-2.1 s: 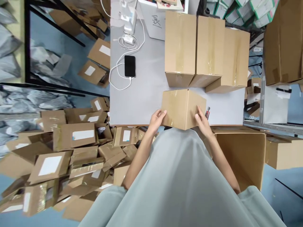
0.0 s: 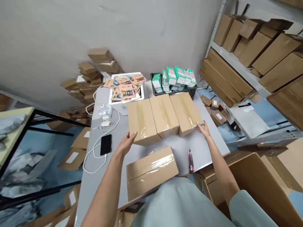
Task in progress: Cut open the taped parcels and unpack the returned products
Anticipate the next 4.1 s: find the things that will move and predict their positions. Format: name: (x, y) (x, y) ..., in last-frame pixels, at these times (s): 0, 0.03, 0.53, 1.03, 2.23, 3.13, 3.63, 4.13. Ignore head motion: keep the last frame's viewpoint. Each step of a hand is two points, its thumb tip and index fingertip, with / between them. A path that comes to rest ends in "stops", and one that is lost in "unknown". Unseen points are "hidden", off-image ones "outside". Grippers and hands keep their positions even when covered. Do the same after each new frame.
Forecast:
small taped cardboard parcel: (151, 172) (151, 172) (151, 172) (151, 172) (162, 165) (161, 164) (162, 164) (159, 168)
tall taped cardboard box: (143, 122) (143, 121) (156, 123) (162, 117) (165, 115) stops
tall taped cardboard box: (164, 115) (165, 115) (177, 115) (182, 110) (183, 103) stops
wide taped cardboard box: (187, 112) (187, 112) (200, 112) (203, 108) (196, 105) stops
red and black utility knife: (191, 161) (191, 161) (191, 161) (191, 161) (179, 158) (133, 183) (132, 185) (177, 159)
left hand: (138, 131)/(137, 129) (139, 130)/(137, 129) (154, 133)/(150, 130) (158, 129)/(152, 126) (137, 194)/(135, 173) (138, 193)/(137, 173) (138, 193)/(137, 173) (138, 191)/(135, 172)
right hand: (197, 122)/(202, 119) (197, 122)/(201, 119) (209, 124)/(210, 123) (211, 124)/(212, 124) (177, 163)/(182, 156) (145, 181)/(135, 178) (142, 185)/(137, 180) (186, 159)/(178, 157)

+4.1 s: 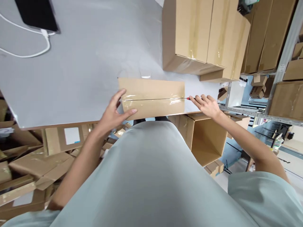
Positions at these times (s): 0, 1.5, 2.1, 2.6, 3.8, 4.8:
small taped cardboard parcel: (152, 98) (160, 100) (157, 102) (157, 101) (157, 100) (158, 103)
red and black utility knife: (190, 98) (184, 97) (156, 118) (148, 115) (139, 111) (139, 115)
left hand: (137, 111)/(125, 90) (133, 94)/(129, 82) (131, 88)/(129, 80) (131, 87)/(129, 81) (131, 87)/(130, 81) (131, 90)/(131, 83)
right hand: (199, 102)/(189, 97) (178, 98)/(180, 98) (152, 128)/(156, 111) (147, 125)/(149, 110) (140, 132)/(136, 110) (140, 140)/(137, 119)

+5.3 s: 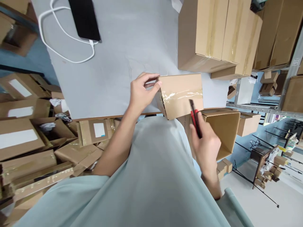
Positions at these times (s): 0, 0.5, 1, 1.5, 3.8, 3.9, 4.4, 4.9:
small taped cardboard parcel: (181, 95) (183, 95) (182, 92) (180, 92) (183, 92) (184, 92) (178, 90) (176, 90)
red and black utility knife: (195, 118) (210, 106) (203, 100) (201, 100) (208, 88) (210, 88) (177, 96) (173, 93)
left hand: (161, 83)/(161, 77) (197, 90)/(201, 82) (197, 90)/(197, 85) (197, 90)/(197, 86) (155, 88)/(153, 87) (155, 89)/(151, 84) (167, 102)/(162, 87) (167, 103)/(163, 87)
right hand: (194, 125)/(197, 112) (209, 109)/(210, 101) (204, 105)/(202, 95) (202, 107)/(202, 95) (202, 93)/(205, 95) (203, 91)/(206, 94) (177, 98)/(183, 97) (174, 96)/(180, 92)

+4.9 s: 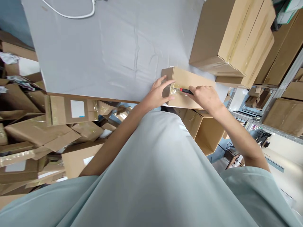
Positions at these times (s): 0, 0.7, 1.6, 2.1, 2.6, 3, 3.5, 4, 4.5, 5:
small taped cardboard parcel: (188, 88) (190, 90) (178, 91) (196, 94) (193, 90) (199, 93) (199, 93) (197, 91) (200, 94) (200, 92)
red and black utility knife: (185, 91) (212, 97) (201, 96) (219, 93) (215, 85) (219, 101) (193, 105) (186, 99) (188, 104) (189, 119)
left hand: (176, 99)/(174, 81) (177, 97)/(172, 79) (166, 91)/(152, 78) unknown
right hand: (186, 94)/(191, 91) (215, 99)/(217, 98) (200, 92)/(197, 97) (215, 95)/(210, 97) (216, 92)/(213, 88) (214, 106)/(215, 97) (194, 112)/(194, 100) (190, 116)/(189, 99) (193, 123)/(191, 106) (196, 130)/(192, 116)

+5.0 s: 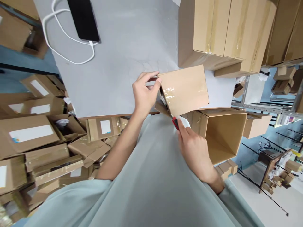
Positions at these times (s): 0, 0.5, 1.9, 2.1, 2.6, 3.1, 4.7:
small taped cardboard parcel: (183, 91) (189, 91) (183, 89) (183, 90) (183, 89) (192, 91) (183, 90)
red and black utility knife: (175, 122) (220, 97) (206, 89) (207, 87) (210, 108) (209, 90) (217, 87)
left hand: (163, 78)/(161, 72) (193, 83)/(195, 73) (206, 87)/(206, 81) (206, 86)/(206, 81) (204, 86)/(202, 80) (187, 88)/(181, 77) (178, 89)/(164, 84)
right hand: (183, 132)/(179, 117) (222, 101)/(221, 93) (210, 99)/(208, 87) (210, 96)/(209, 84) (218, 116)/(214, 107) (210, 90)/(206, 91) (222, 85)/(212, 89)

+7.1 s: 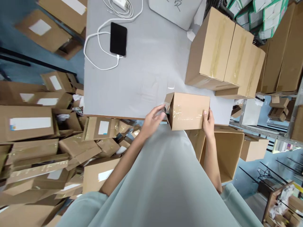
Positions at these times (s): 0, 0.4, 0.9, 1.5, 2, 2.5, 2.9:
small taped cardboard parcel: (188, 112) (195, 111) (186, 106) (182, 104) stops
left hand: (164, 112)/(165, 105) (167, 100)/(167, 105) (165, 97)/(160, 97) (168, 98)/(158, 92) (166, 104)/(153, 91) (167, 120)/(156, 104) (168, 125)/(158, 112)
right hand: (205, 110)/(204, 105) (219, 110)/(212, 108) (211, 106)/(204, 105) (210, 101)/(204, 99) (200, 107)/(203, 95) (206, 93)/(208, 88) (204, 85)/(205, 85)

